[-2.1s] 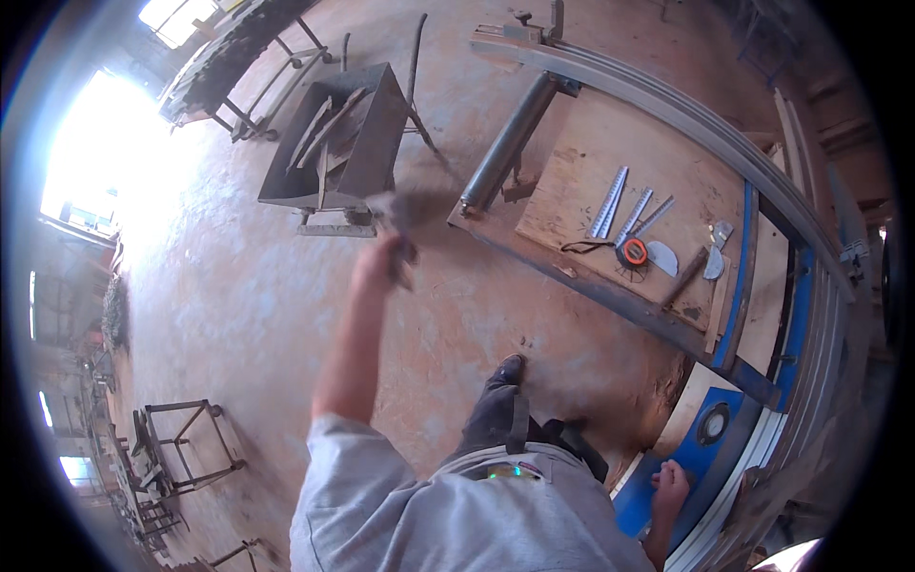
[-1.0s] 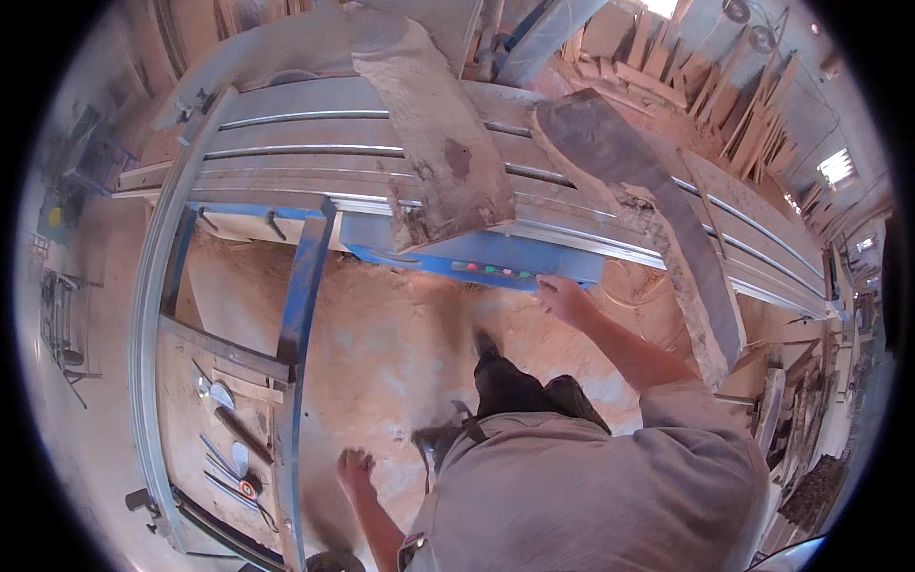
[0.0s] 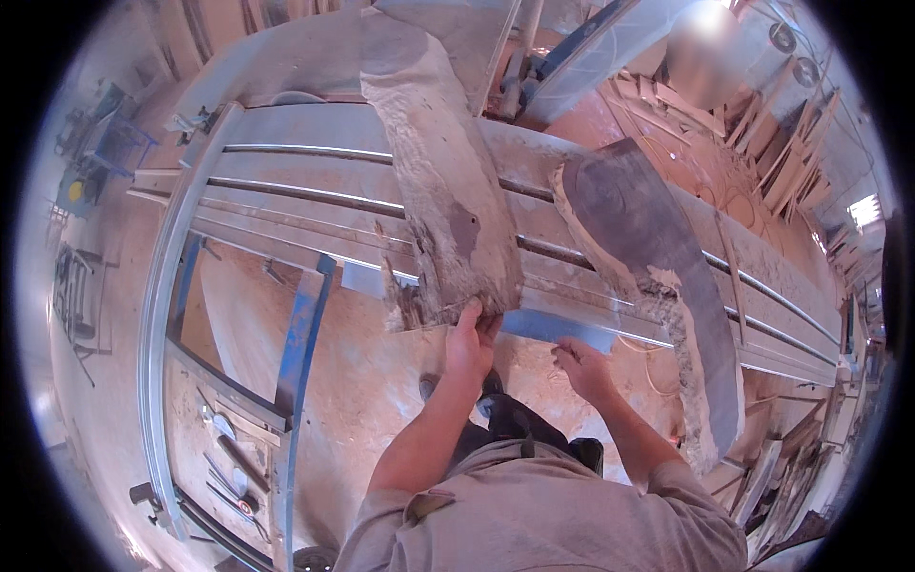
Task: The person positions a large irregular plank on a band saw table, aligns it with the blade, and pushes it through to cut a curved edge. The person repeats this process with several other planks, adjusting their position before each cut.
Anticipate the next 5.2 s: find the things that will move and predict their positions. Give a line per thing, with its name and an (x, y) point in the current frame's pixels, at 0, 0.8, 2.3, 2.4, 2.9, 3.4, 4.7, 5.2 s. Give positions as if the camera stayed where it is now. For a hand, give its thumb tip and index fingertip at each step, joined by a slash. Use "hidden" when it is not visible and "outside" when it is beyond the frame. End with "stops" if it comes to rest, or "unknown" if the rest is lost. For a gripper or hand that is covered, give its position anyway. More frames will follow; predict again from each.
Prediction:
large light live-edge plank: (440, 179) (415, 273) (356, 364) (348, 371) (287, 420) (308, 359) (369, 335) (364, 381)
left hand: (472, 304)/(476, 297) (423, 419)/(426, 401) (375, 544)/(345, 514) (360, 560)/(331, 531) outside/(269, 559) (303, 544)/(283, 529) (372, 510)/(366, 499) (371, 509)/(363, 497)
right hand: (557, 354)/(558, 342) (525, 309)/(529, 260) stops

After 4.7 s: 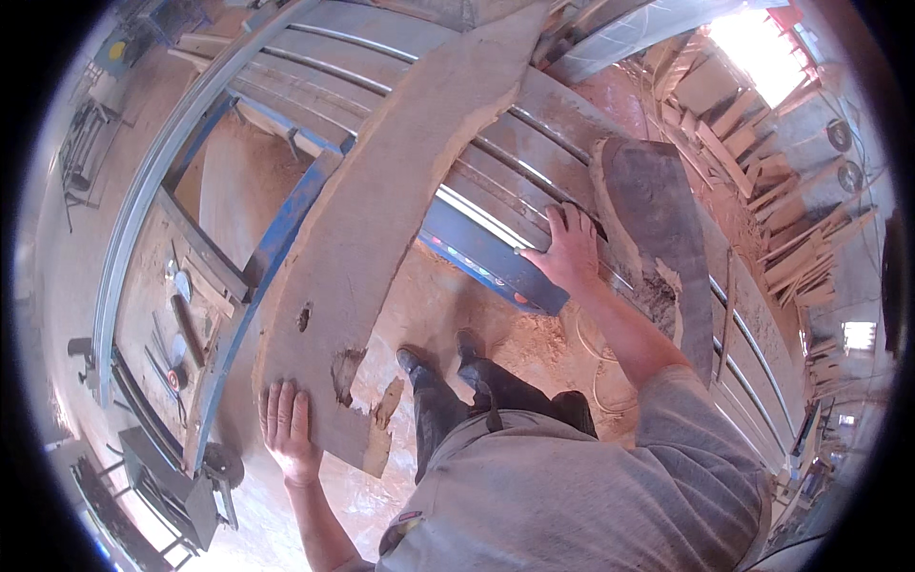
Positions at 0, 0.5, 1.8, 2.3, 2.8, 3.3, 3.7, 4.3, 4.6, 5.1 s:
large light live-edge plank: (383, 200) (368, 240) (301, 113) (331, 155) (324, 177) (321, 161) (328, 148) (313, 113) (309, 100) (305, 96)
metal sliding saw table with fence: (472, 143) (472, 143) (472, 143) (437, 117) (440, 127) (432, 121) (434, 132) (434, 145) (440, 156) (456, 153)
left hand: (305, 407)/(304, 392) (304, 406)/(301, 388) (89, 326)/(79, 303) (181, 310)/(185, 304) (197, 297)/(199, 290) (184, 291)/(190, 287) (188, 278)/(198, 276) (178, 231)/(191, 226) (182, 199)/(193, 197) (202, 182)/(206, 186)
right hand: (531, 250)/(554, 208) (533, 251)/(556, 209) (527, 255)/(551, 211) (536, 258)/(558, 214) (558, 266)/(573, 220) (556, 271)/(573, 226) (550, 276)/(570, 228) (550, 282)/(572, 229) (555, 285)/(574, 226) (567, 291)/(585, 230)

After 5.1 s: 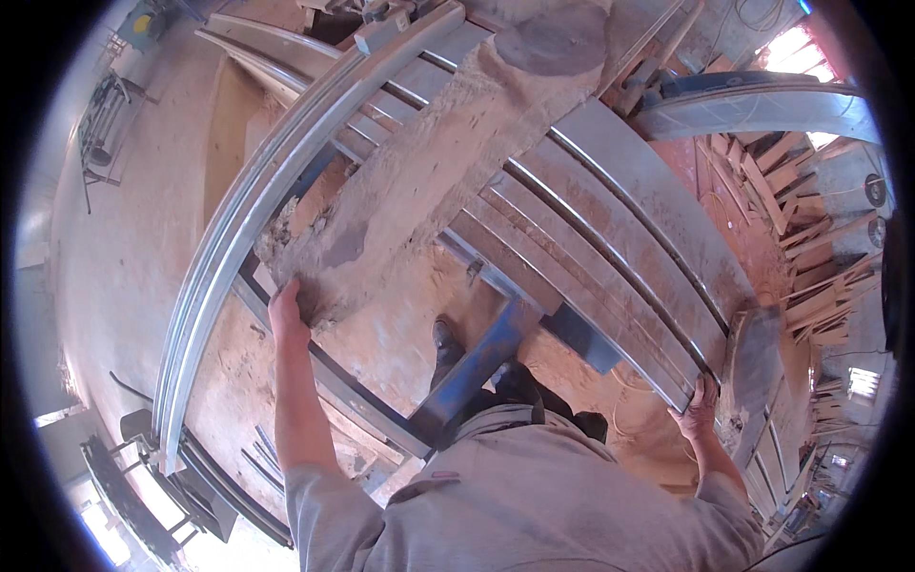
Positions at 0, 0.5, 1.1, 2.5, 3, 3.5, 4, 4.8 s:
large light live-edge plank: (432, 164) (458, 134) (446, 142) (442, 152) (439, 147) (456, 129) (451, 121) (445, 117)
metal sliding saw table with fence: (572, 229) (573, 249) (590, 205) (581, 214) (581, 214) (580, 217) (576, 222) (583, 215)
left hand: (294, 278)/(297, 277) (343, 237)/(312, 216) (294, 136)/(279, 126) (251, 248)/(267, 242) (249, 250)/(266, 247) (281, 142)/(257, 139) (281, 131)/(259, 140) (255, 252)/(222, 257)
right hand: (673, 412)/(701, 376) (674, 399)/(698, 365) (460, 157)/(469, 129) (456, 147)/(463, 127) (450, 136)/(458, 125) (455, 134)/(465, 129) (451, 114)/(459, 114) (447, 100)/(453, 100)

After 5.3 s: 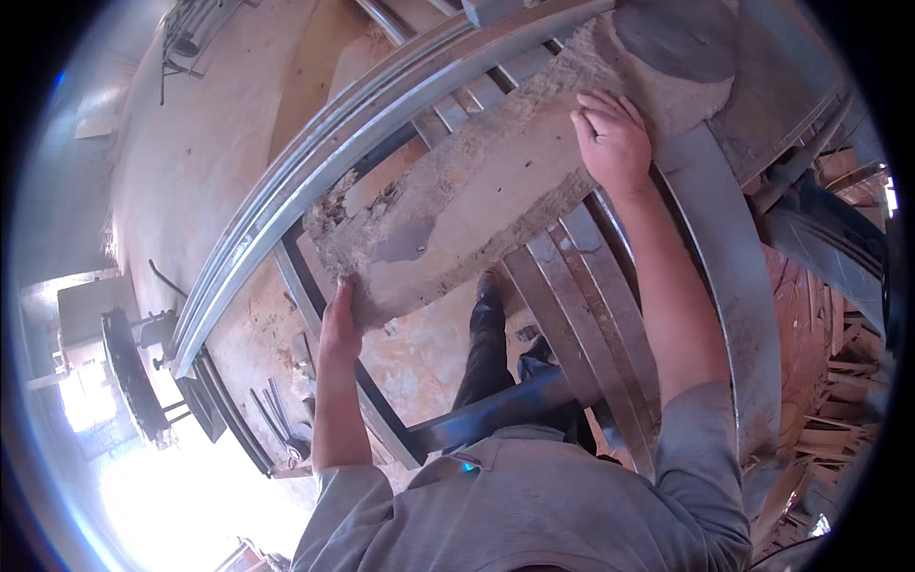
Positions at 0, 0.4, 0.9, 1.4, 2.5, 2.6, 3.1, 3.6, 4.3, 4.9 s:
large light live-edge plank: (512, 172) (546, 161) (559, 142) (558, 146) (569, 131) stops
metal sliding saw table with fence: (665, 307) (665, 307) (665, 307) (666, 323) (654, 315) (656, 313) (657, 317) (655, 316) stops
left hand: (342, 277)/(370, 277) (356, 269)/(380, 272) (351, 264)/(372, 265) (338, 107)/(315, 91) (359, 90)/(327, 95) stops
right hand: (581, 115)/(587, 116) (598, 107)/(604, 103) (580, 115)/(594, 119) (571, 124)/(582, 119) (567, 118)/(577, 118) stops

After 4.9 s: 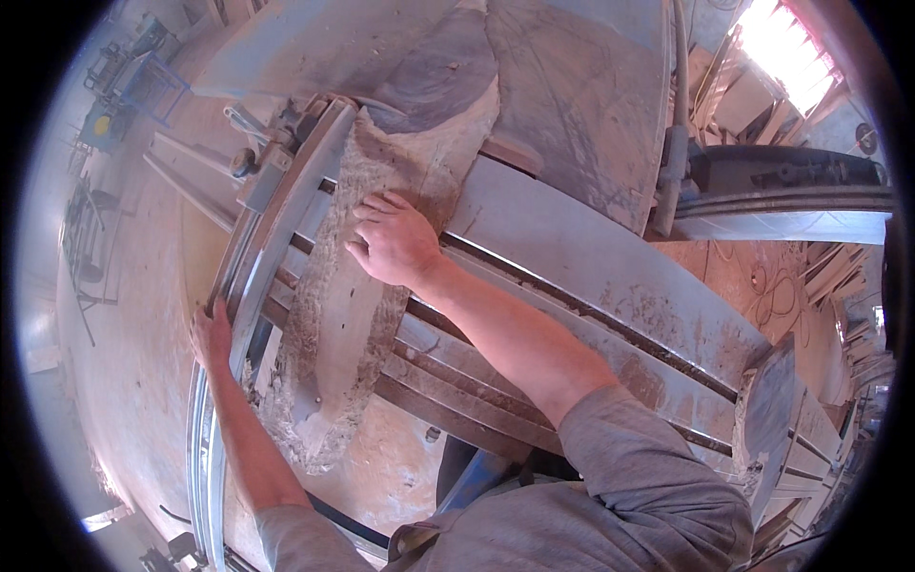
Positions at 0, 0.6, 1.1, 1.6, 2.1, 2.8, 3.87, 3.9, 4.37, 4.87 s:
large light live-edge plank: (366, 257) (364, 273) (349, 300) (321, 345) (294, 420) (382, 401) (393, 418) (393, 419) outside outside
dark triangular wood offcut with a knot: hidden hidden hidden hidden (460, 76) (460, 76) (662, 156) (674, 166) (768, 555) outside
metal sliding saw table with fence: (536, 353) (540, 356) (537, 358) (524, 380) (550, 360) stops
left hand: (220, 299)/(203, 307) (220, 298)/(204, 308) (220, 298)/(205, 307) (228, 365)/(200, 362) (312, 450)/(323, 440) (390, 549)/(377, 543) (390, 537)/(384, 531) (389, 538)/(383, 532) outside/(375, 571) outside
right hand: (354, 248)/(366, 239) (355, 246)/(367, 237) (356, 245)/(364, 235) (357, 239)/(367, 231) (434, 222)/(444, 216) (535, 71)/(548, 93) (682, 126)/(682, 131) (692, 136)/(689, 140) (734, 350)/(688, 361) outside

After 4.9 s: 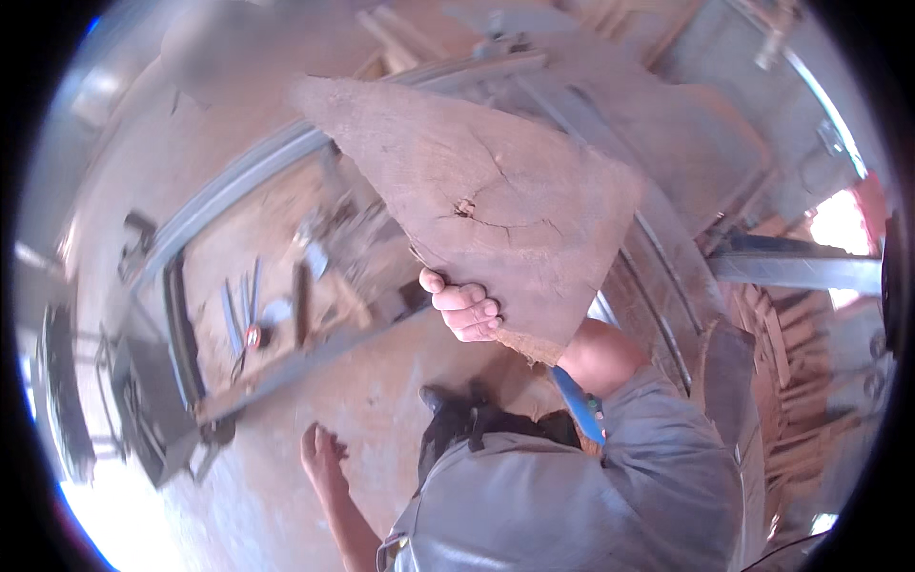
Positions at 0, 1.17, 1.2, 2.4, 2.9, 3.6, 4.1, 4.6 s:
large light live-edge plank: (369, 229) (369, 229) (369, 229) (369, 229) (369, 229) (369, 229) (460, 138) (513, 63)
dark triangular wood offcut with a knot: (486, 207) (277, 471) (271, 470) (121, 380) hidden hidden hidden hidden
left hand: (321, 418)/(319, 411) (329, 512)/(328, 507) (323, 512)/(323, 507) (181, 410)/(185, 406) (271, 377)/(279, 362) (328, 220)/(326, 219) (313, 213)/(315, 213) (252, 91)/(282, 92)
right hand: (467, 245)/(442, 290) (296, 445)/(313, 441) (292, 444)/(307, 441) (278, 418)/(285, 421) (380, 425)/(392, 416) (475, 283)/(493, 252) (470, 227)/(467, 197) (509, 134)/(514, 106)

